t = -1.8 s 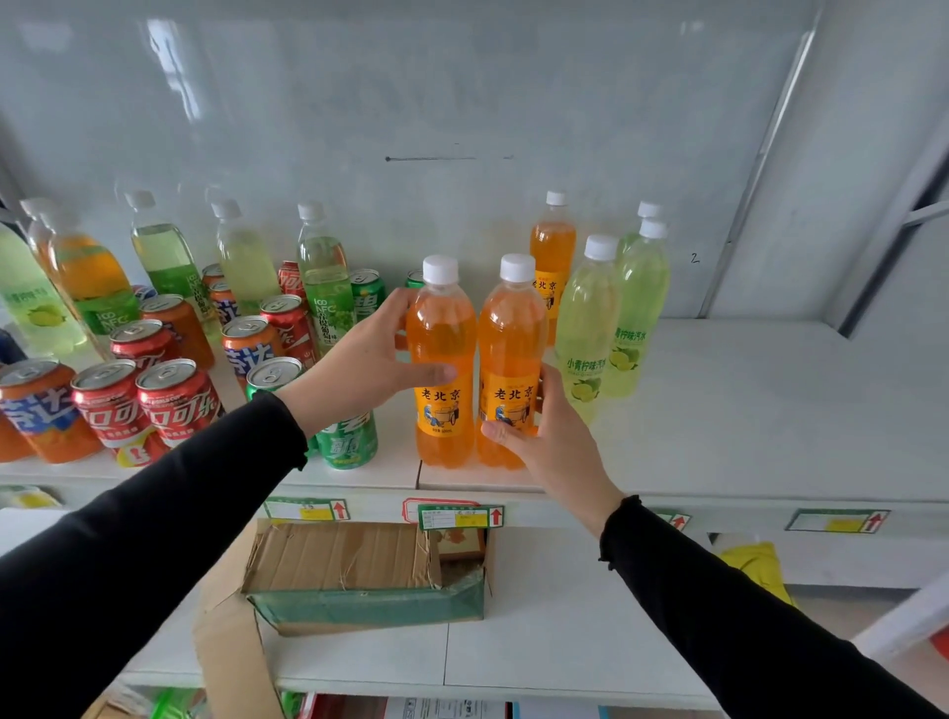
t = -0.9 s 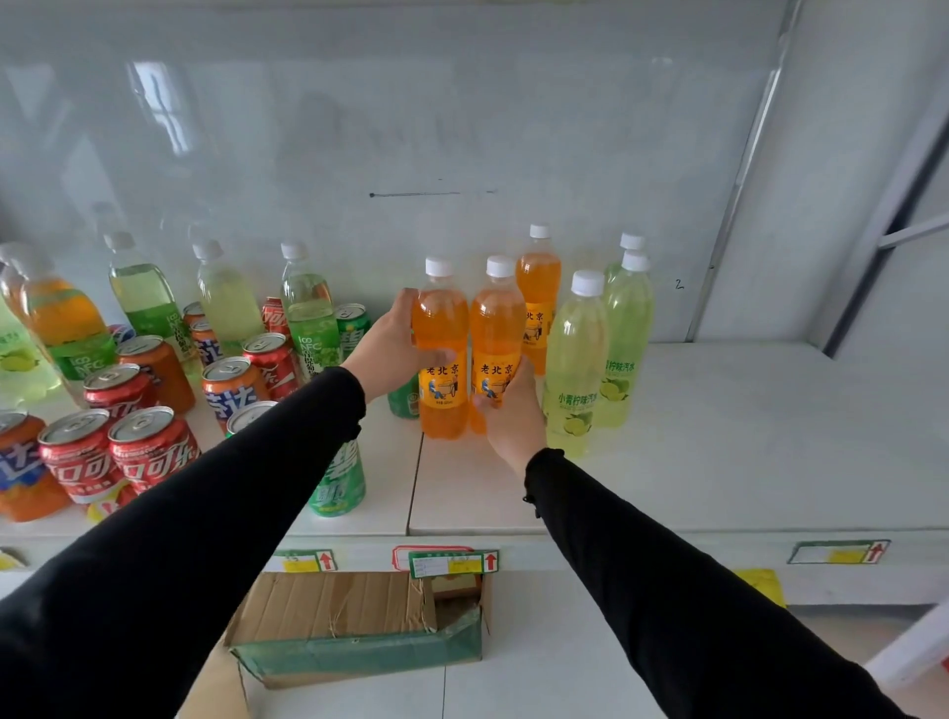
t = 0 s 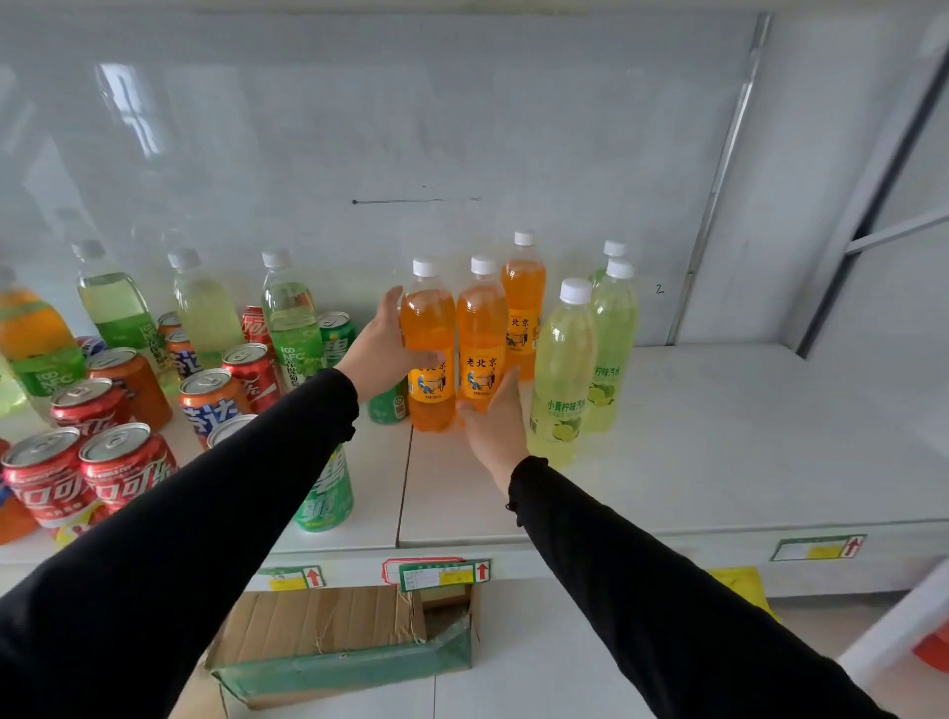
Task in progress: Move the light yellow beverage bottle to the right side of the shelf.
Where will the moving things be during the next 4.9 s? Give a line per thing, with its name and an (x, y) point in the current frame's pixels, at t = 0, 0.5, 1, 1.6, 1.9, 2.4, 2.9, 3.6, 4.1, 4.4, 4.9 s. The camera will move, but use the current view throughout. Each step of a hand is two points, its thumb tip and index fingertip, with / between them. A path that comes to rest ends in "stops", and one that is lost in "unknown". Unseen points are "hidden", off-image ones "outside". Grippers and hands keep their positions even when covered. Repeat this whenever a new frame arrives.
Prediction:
light yellow lime soda bottle: (562, 374) (562, 374) (562, 374) (565, 368) (576, 393) (612, 438) (618, 416) (571, 352) (559, 344) stops
light yellow lime soda bottle: (609, 348) (609, 348) (609, 348) (618, 345) (647, 382) (733, 433) (715, 411) (621, 350) (611, 342) stops
left hand: (445, 359)/(402, 287) (514, 386)/(496, 330) (592, 366)/(549, 298) (604, 381)/(550, 321) (622, 408)/(554, 341) (673, 461)/(596, 377) (669, 439)/(609, 364) (614, 353)/(548, 292) (594, 359)/(549, 292) (590, 371)/(540, 303) (552, 397)/(535, 340)
right hand: (458, 402)/(507, 354) (568, 440)/(564, 440) (600, 384)/(633, 341) (599, 377)/(612, 342) (629, 421)/(636, 377) (712, 483)/(714, 427) (692, 463)/(702, 409) (606, 378)/(622, 350) (597, 371)/(613, 344) (601, 383)/(615, 350) (581, 383)/(589, 340)

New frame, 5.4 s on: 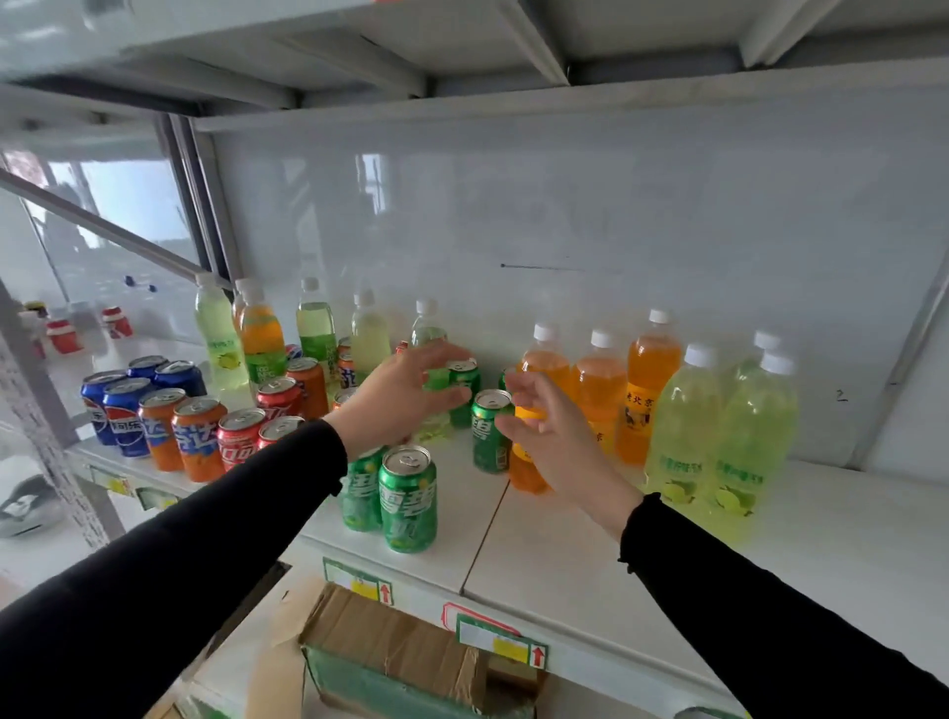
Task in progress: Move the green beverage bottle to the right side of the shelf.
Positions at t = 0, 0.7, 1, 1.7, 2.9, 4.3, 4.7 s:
green-label grape soda bottle: (430, 348) (430, 348) (438, 372) (421, 346) (411, 343) (716, 501) outside
green-label grape soda bottle: (316, 326) (316, 326) (316, 326) (316, 326) (315, 312) (544, 341) (939, 589)
left hand: (472, 392)/(473, 353) (341, 317)/(340, 302) (333, 326)/(330, 315) (357, 318)/(353, 308) (322, 349)/(327, 301) (557, 300)/(550, 262) outside/(924, 461)
right hand: (496, 415)/(502, 378) (412, 387)/(436, 358) (400, 393)/(444, 375) (385, 368)/(424, 337) (374, 358)/(419, 333) (663, 534)/(719, 490) outside

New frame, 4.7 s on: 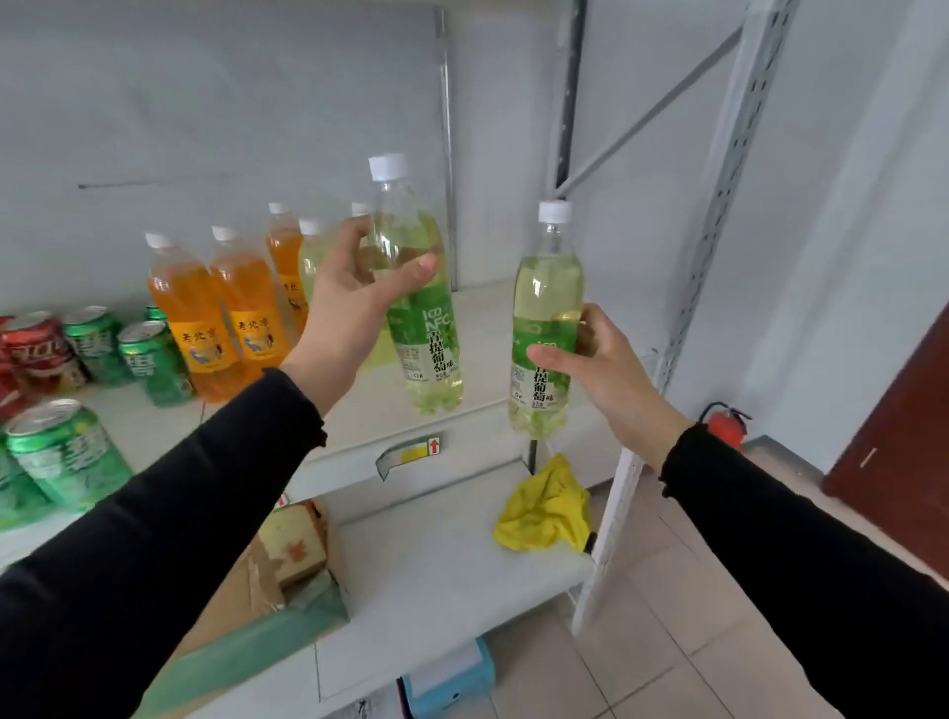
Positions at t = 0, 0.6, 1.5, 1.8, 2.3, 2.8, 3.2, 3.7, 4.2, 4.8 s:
green-label grape soda bottle: (546, 323) (560, 276) (495, 258) (490, 261) (487, 261) (495, 262) (494, 262) (494, 251) stops
green-label grape soda bottle: (414, 286) (472, 268) (451, 267) (456, 264) (459, 261) (461, 267) (460, 268) (455, 277) stops
green-label grape soda bottle: hidden (384, 242) (384, 242) (384, 242) (384, 242) (384, 242) (384, 242) (384, 242) (384, 242) (357, 237)
left hand: (434, 263)/(397, 229) (491, 262)/(455, 238) (467, 255)/(430, 232) (470, 252)/(441, 229) (477, 247)/(443, 227) (473, 258)/(448, 232) (478, 266)/(441, 241) (466, 299)/(449, 267) (386, 326)/(380, 314) (301, 310)/(309, 300)
right hand: (528, 352)/(549, 321) (545, 304)/(563, 283) (491, 279)/(492, 261) (485, 280)/(485, 263) (481, 278)/(484, 259) (493, 281)/(491, 262) (495, 288)/(494, 269) (496, 309)/(488, 292) (421, 289)/(417, 279) (368, 263)/(365, 257)

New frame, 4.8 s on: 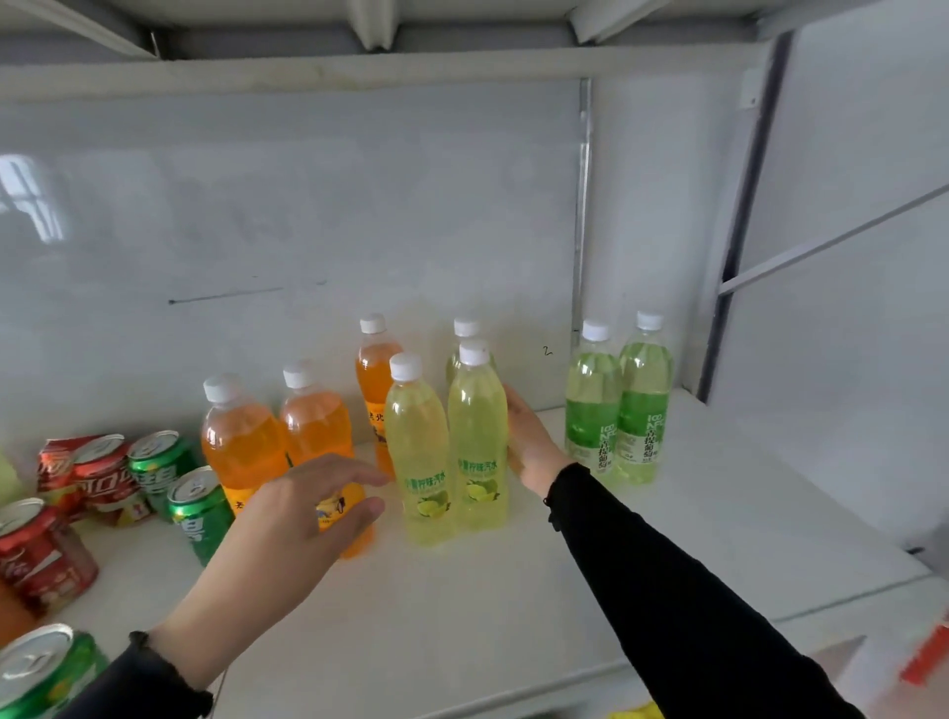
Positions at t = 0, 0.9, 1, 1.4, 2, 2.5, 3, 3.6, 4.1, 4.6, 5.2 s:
green-label grape soda bottle: (463, 363) (496, 242) (499, 225) (417, 157) outside outside outside outside outside outside (722, 457)
green-label grape soda bottle: hidden hidden hidden outside outside outside outside outside outside (499, 605) (624, 461)
left hand: (379, 500)/(390, 488) (378, 443)/(395, 432) (375, 438)/(391, 427) (349, 446)/(361, 436) outside outside outside outside outside (554, 691)/(485, 484) (679, 469)/(613, 391)
right hand: (473, 394)/(469, 381) (510, 244)/(495, 233) (513, 233)/(498, 219) (452, 193)/(420, 152) outside outside outside outside outside outside/(801, 665) (706, 495)/(725, 433)

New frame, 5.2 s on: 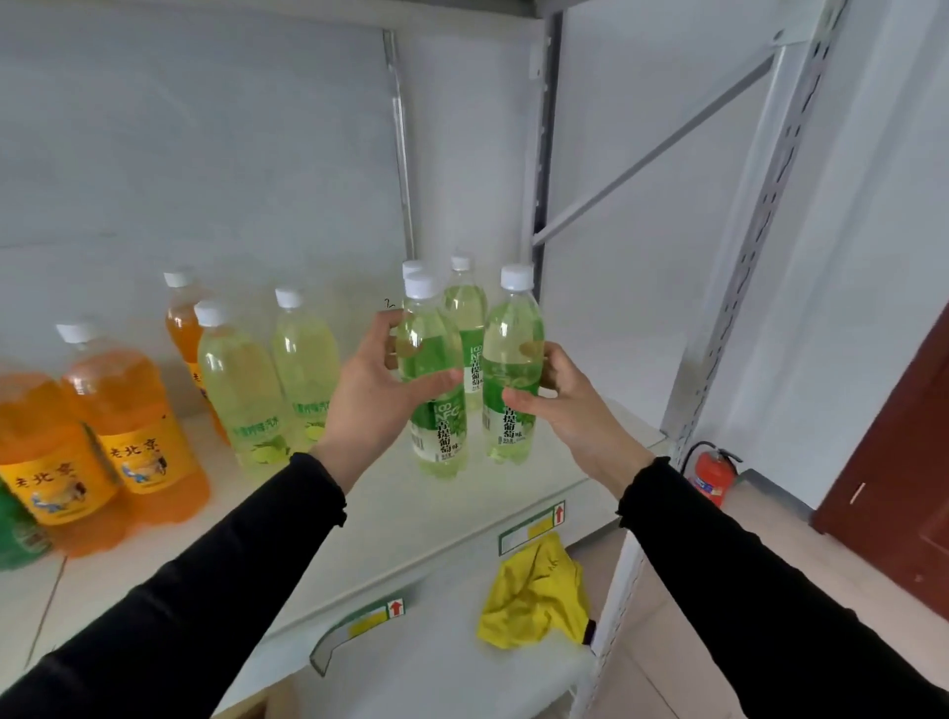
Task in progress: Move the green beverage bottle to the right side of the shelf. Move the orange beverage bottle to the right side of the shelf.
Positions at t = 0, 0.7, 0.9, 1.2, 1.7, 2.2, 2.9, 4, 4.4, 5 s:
green-label grape soda bottle: (512, 366) (490, 354) stops
orange soda bottle: (190, 329) (190, 329) (190, 329) (190, 329) (190, 329) (190, 329) (190, 329) (195, 317) (125, 301) outside
left hand: (466, 372)/(417, 318) (470, 361)/(418, 316) (472, 361)/(421, 314) (469, 365)/(417, 314) (447, 389)/(400, 340) (279, 529)/(249, 498) outside outside outside outside
right hand: (499, 396)/(515, 348) (490, 368)/(490, 340) (489, 367)/(488, 338) (490, 367)/(486, 337) (516, 390)/(518, 359) (399, 503)/(387, 474) outside (153, 330)/(172, 317) (61, 309)/(109, 284) outside

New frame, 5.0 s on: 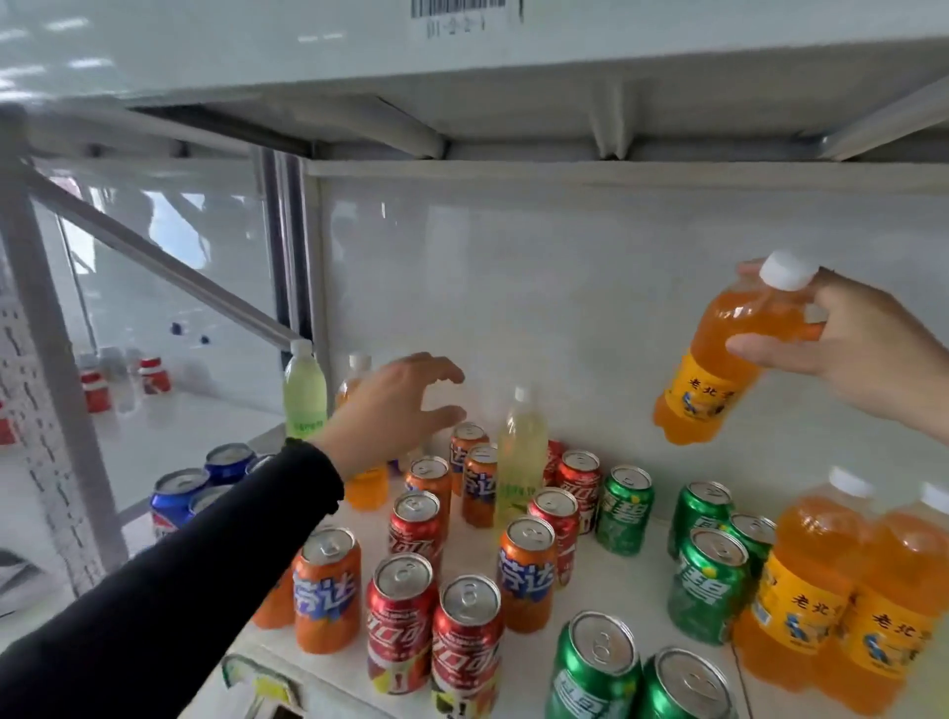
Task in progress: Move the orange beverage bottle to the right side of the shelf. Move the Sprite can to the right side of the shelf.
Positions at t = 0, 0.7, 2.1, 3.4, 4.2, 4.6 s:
orange soda bottle: (730, 353) (640, 421) outside outside outside outside
orange soda bottle: (360, 437) (357, 432) outside (878, 671) (887, 673) (887, 673)
left hand: (464, 407)/(462, 381) (376, 433)/(350, 405) outside/(944, 627) outside/(849, 577) outside/(897, 712) outside/(658, 654)
right hand: (750, 339)/(730, 275) (625, 365)/(666, 332) outside outside outside outside

